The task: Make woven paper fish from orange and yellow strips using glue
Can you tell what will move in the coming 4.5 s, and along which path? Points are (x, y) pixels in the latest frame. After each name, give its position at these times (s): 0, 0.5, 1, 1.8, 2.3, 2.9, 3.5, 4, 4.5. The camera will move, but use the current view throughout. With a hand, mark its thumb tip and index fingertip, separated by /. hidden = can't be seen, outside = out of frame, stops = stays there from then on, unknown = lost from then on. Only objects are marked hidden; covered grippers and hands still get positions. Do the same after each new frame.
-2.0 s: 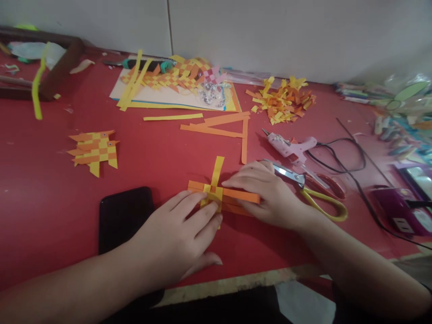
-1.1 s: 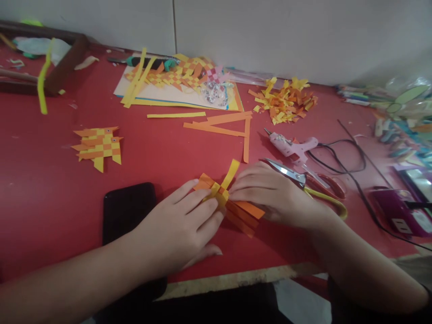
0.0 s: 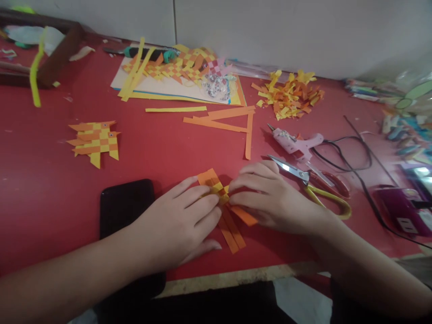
left hand: (222, 242)/(220, 210) (220, 240)/(223, 208) (219, 236)/(220, 206) (220, 250)/(226, 203) (222, 270)/(225, 201) (223, 273)/(224, 203) (221, 272)/(225, 201) (222, 274)/(223, 199) (222, 275)/(227, 201)
right hand: (236, 204)/(232, 206) (231, 195)/(229, 195) (230, 193)/(226, 192) (229, 192)/(226, 192) (228, 188)/(225, 191) (226, 187)/(224, 185) (222, 185)/(212, 184) (223, 187)/(214, 185) (232, 188)/(218, 188)

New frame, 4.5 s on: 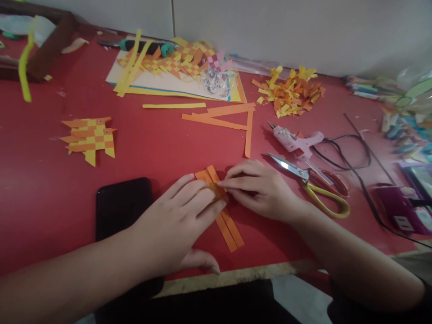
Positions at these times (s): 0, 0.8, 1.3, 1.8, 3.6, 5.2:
orange and yellow paper weave in progress: (216, 191) (215, 191) (220, 193) (220, 195) (224, 198) (224, 196)
pink hot glue gun: (294, 142) (294, 142) (294, 142) (294, 142) (266, 179) (275, 157)
left hand: (220, 274)/(226, 200) (219, 274)/(224, 200) (220, 270)/(225, 200) (225, 271)/(222, 197) (224, 234)/(217, 206) (217, 234)/(217, 204)
right hand: (231, 186)/(217, 186) (232, 187)/(218, 190) (250, 174)/(229, 168) (304, 144)/(289, 137) (270, 182)/(278, 187) (299, 159)/(281, 155)

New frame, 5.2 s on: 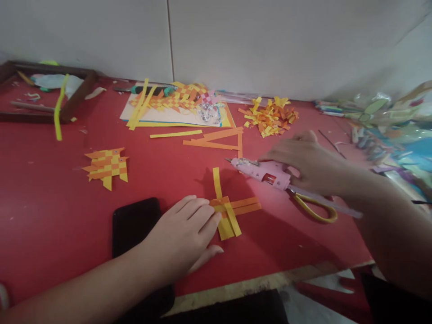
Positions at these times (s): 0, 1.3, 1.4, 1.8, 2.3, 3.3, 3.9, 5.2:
orange and yellow paper weave in progress: (225, 210) (224, 212) (224, 213) (224, 215) (225, 215) (226, 219) (225, 215) (223, 209)
left hand: (221, 246)/(219, 218) (224, 241)/(220, 217) (225, 240)/(217, 213) (224, 249)/(224, 204) (224, 251)/(223, 214) (230, 259)/(228, 212) (227, 248)/(218, 215) (227, 272)/(229, 233)
right hand: (283, 173)/(268, 170) (237, 219)/(229, 221) (237, 220)/(233, 224) (240, 228)/(231, 230) (238, 231)/(235, 236) (234, 226)/(227, 214) (232, 211)/(227, 209) (232, 209)/(222, 203)

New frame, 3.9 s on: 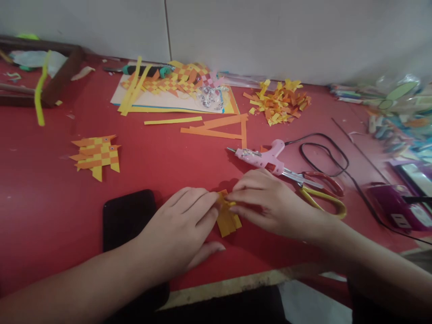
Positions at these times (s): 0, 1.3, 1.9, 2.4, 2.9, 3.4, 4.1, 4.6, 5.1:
orange and yellow paper weave in progress: (225, 210) (223, 203) (223, 203) (222, 203) (216, 200) stops
left hand: (225, 243)/(217, 209) (224, 268)/(228, 228) (226, 261)/(222, 221) (228, 263)/(224, 215) (212, 212)/(207, 184) (205, 205)/(208, 201) (209, 213)/(209, 205) (216, 223)/(210, 210) (221, 235)/(211, 208)
right hand: (232, 206)/(226, 203) (233, 203)/(221, 197) (234, 201)/(219, 197) (234, 201)/(220, 197) (222, 215)/(221, 203) (231, 208)/(221, 211) (230, 207)/(212, 199) (229, 206)/(210, 193) (228, 207)/(212, 192)

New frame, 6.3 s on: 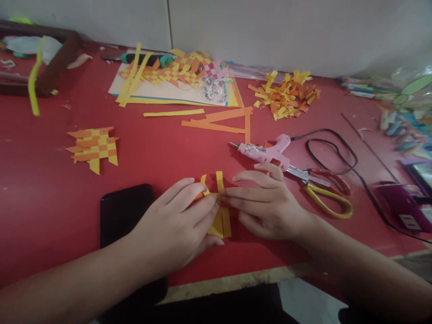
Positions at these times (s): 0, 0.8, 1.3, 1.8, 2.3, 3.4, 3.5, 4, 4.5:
orange and yellow paper weave in progress: (219, 202) (222, 201) (221, 202) (222, 206) (219, 198) (220, 186) stops
left hand: (224, 233)/(219, 204) (224, 234)/(220, 204) (225, 235)/(221, 203) (226, 238)/(217, 203) (217, 221)/(212, 207) (224, 239)/(215, 197) (225, 241)/(216, 201) (223, 235)/(219, 202) (215, 231)/(221, 205)
right hand: (239, 205)/(224, 203) (238, 207)/(223, 203) (241, 210)/(225, 208) (238, 203)/(224, 201) (236, 205)/(217, 196) (236, 191)/(231, 193) (237, 190)/(231, 191) (234, 205)/(229, 201) (235, 207)/(227, 206)

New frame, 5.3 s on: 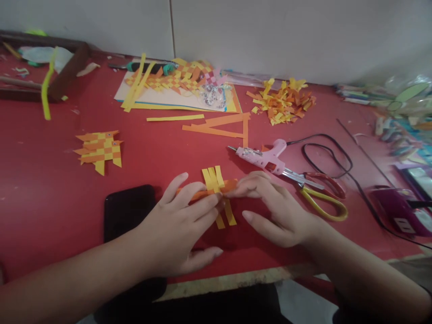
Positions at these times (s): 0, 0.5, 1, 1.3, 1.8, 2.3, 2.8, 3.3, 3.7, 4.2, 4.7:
pink hot glue gun: (262, 157) (262, 157) (262, 157) (262, 159) (268, 164) (262, 183) (270, 174) (305, 159) (336, 155) (341, 152) (268, 182)
orange paper strip: (245, 132) (245, 132) (245, 132) (245, 132) (245, 132) (237, 159) (239, 156) (263, 161) (279, 158) (230, 143) (224, 141)
left hand: (221, 246)/(220, 211) (223, 247)/(220, 210) (212, 235)/(225, 206) (211, 237)/(222, 205) (218, 238)/(218, 206) (217, 234)/(215, 207) (218, 233)/(216, 206) (224, 189)/(222, 171) (263, 154)/(260, 155) (211, 144)/(226, 136) (211, 217)/(213, 205)
right hand: (246, 212)/(234, 197) (250, 208)/(235, 197) (255, 201)/(233, 190) (287, 152)/(271, 141) (280, 167)/(267, 157) (259, 186)/(264, 187) (271, 182)/(268, 181) (274, 168)/(271, 164) (290, 166)/(294, 164) (292, 162)/(286, 161) (278, 191)/(285, 195)

